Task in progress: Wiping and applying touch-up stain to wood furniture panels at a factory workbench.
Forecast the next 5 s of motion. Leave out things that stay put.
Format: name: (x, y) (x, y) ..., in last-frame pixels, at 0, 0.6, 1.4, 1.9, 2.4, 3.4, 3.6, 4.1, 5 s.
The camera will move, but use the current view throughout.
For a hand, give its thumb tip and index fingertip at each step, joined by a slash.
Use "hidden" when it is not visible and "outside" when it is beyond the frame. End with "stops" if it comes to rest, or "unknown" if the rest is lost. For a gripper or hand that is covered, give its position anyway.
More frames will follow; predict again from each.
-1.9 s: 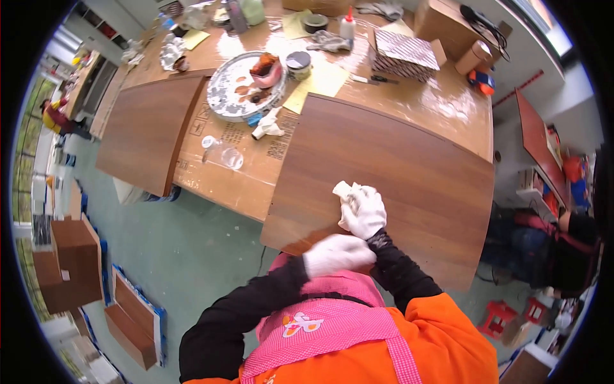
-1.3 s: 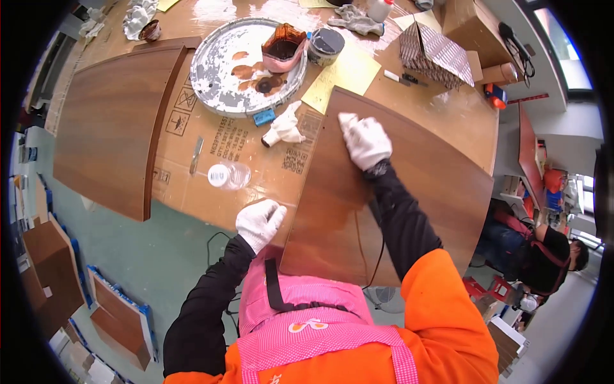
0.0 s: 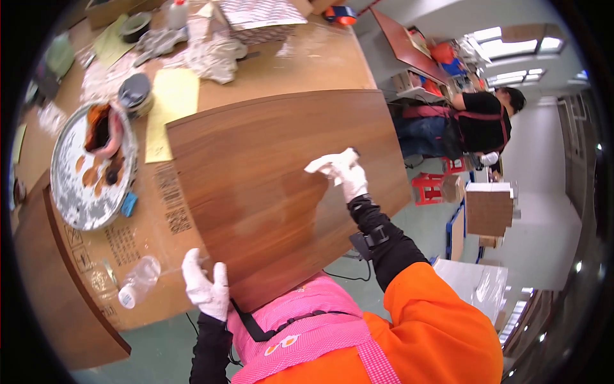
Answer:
brown wood panel with drilled holes: (288, 187) (289, 185) (271, 54) (314, 180) (285, 184) stops
white wiping rag: (214, 58) (214, 58) (214, 58) (214, 58) (214, 58) (214, 58) (214, 58) (215, 57) (287, 195)
cloth stain dauber with blue tape: (331, 161) (386, 118) (436, 128) (466, 137) (423, 211) (293, 257) (226, 294) (159, 243) (153, 241)
left hand: (218, 266)/(195, 250) (171, 206)/(155, 211) unknown
right hand: (336, 161)/(334, 160) (397, 112)/(385, 116) (461, 84)/(459, 81) (470, 140)/(468, 143) (430, 208)/(426, 202) (297, 260)/(287, 248) (257, 180)/(255, 177) (224, 55)/(239, 55) (285, 202)/(284, 181)

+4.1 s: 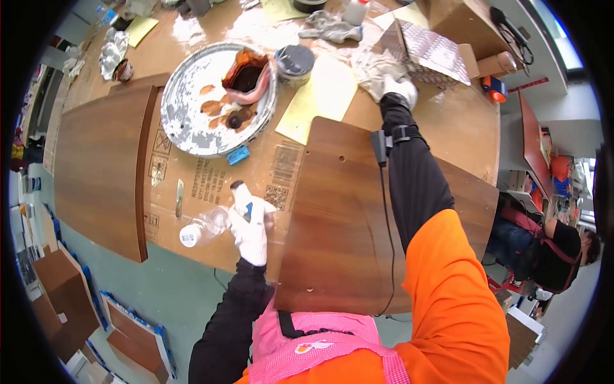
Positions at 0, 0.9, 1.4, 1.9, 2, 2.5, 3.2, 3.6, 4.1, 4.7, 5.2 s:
white wiping rag: (378, 71) (383, 234) (394, 240) (396, 232) (397, 226) (385, 215) (385, 209) (364, 173) (446, 203) (477, 210) (355, 155)
clear plastic bottle with white cap: (208, 226) (196, 224) (325, 275) (323, 279) (319, 280) (307, 276) (289, 269) (303, 250) stops
left hand: (258, 202)/(255, 204) (213, 217)/(194, 201) (337, 271)/(326, 264) (333, 269)/(326, 272) (330, 274)/(319, 270) (315, 295)/(304, 267) (299, 280)/(292, 257) (303, 261)/(298, 235) (299, 261)/(294, 237) (295, 259)/(287, 237) (303, 260)/(296, 236)
right hand: (386, 73)/(398, 81) (374, 237)/(384, 219) (374, 226)/(392, 220) (375, 221)/(383, 213) (373, 214)/(380, 208) (360, 209)/(364, 210) (369, 198)/(371, 199) (332, 149)/(335, 150) (432, 174)/(431, 179) (470, 198)/(470, 201) (322, 143)/(324, 141)

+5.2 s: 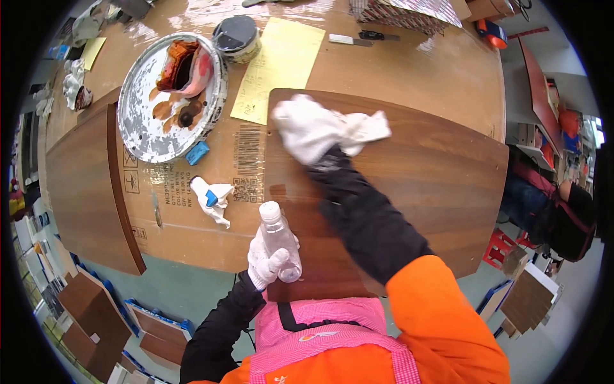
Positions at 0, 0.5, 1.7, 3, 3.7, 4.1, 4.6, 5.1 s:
white wiping rag: (331, 127) (353, 119) (417, 118) (340, 110) (328, 121) (328, 160) (364, 130) (362, 125)
clear plastic bottle with white cap: (280, 242) (282, 245) (358, 184) (169, 237) (168, 240) (168, 238) stops
left hand: (285, 255)/(281, 225) (290, 261)/(288, 230) (339, 163)/(362, 169) (184, 221)/(165, 215) stops
right hand: (293, 118)/(294, 116) (313, 122)/(312, 122) (387, 98)/(393, 93) (291, 107)/(292, 105) (292, 122)/(294, 120) (282, 161)/(283, 159) (327, 114)/(323, 109) (318, 119)/(311, 119)

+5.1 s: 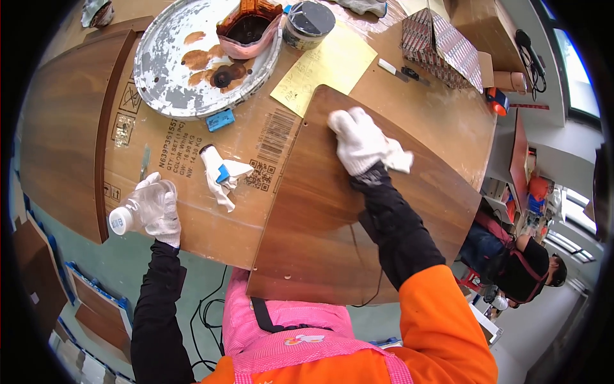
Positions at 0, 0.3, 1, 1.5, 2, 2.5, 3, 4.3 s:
white wiping rag: (382, 146) (398, 146) (362, 119) (421, 172) (367, 248) (303, 268) (297, 247) hidden
clear plastic bottle with white cap: (144, 204) (143, 207) (147, 202) (141, 200) (136, 192) (136, 186) (139, 181) (172, 218)
left hand: (171, 192)/(148, 178) (171, 193)/(146, 179) (173, 187)/(150, 173) (168, 189)/(148, 175) (162, 181)/(146, 169) (167, 180)/(143, 170) (170, 178)/(151, 168) (195, 212)/(175, 186)
right hand: (343, 128)/(338, 125) (368, 137)/(362, 132) (321, 93)/(316, 88) (410, 125)/(412, 127) (337, 243)/(340, 245) (269, 290)/(273, 287) (254, 260)/(248, 253) (392, 69)/(398, 86)

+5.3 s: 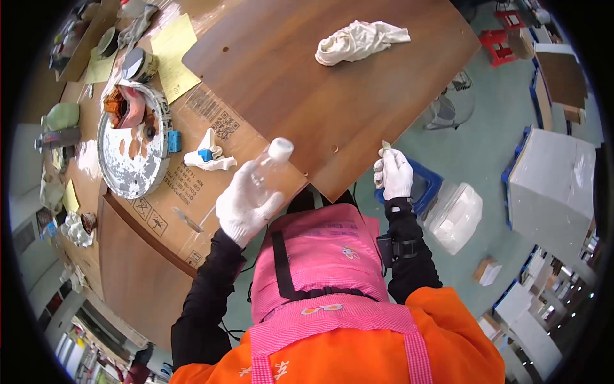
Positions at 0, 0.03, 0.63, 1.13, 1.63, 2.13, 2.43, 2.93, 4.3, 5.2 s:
clear plastic bottle with white cap: (262, 173) (270, 168) (303, 157) (274, 196) (219, 214) (199, 216) stops
small scraper blade with white handle: (387, 148) (385, 150) (370, 155) (362, 155) (331, 137) (346, 127) (342, 132) (315, 157) (315, 156) (344, 130)
left hand: (276, 194)/(250, 167) (285, 191)/(260, 164) (311, 179)/(283, 159) (287, 217)/(259, 201) (245, 209)/(210, 191) (231, 199)/(208, 185) (235, 200)/(211, 183) stops
right hand: (386, 147)/(380, 151) (385, 151)/(378, 155) (370, 158)/(364, 163) (360, 160)/(357, 162) (338, 147)/(334, 135) (351, 141)/(348, 125) (343, 145)/(339, 131) (322, 167)/(318, 155) (330, 155)/(330, 154) (336, 148)/(337, 146)

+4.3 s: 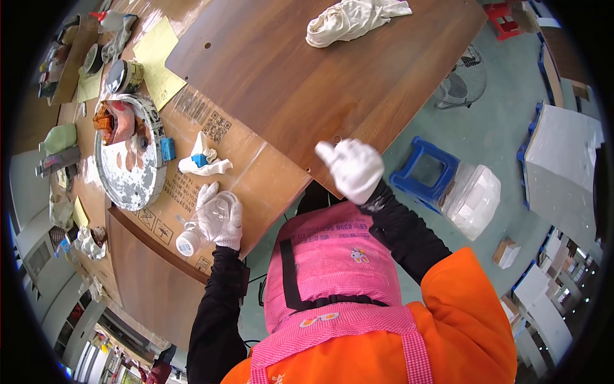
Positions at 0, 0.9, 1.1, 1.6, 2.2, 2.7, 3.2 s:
small scraper blade with white handle: (319, 149) (351, 117) (321, 154) (363, 102) (320, 159) (364, 103) (356, 109)
right hand: (337, 147)/(336, 146) (343, 138)/(344, 136) (330, 159)/(333, 155) (360, 122)/(358, 109) (336, 158)/(330, 146) (359, 122)/(358, 112) (351, 126)/(352, 118)

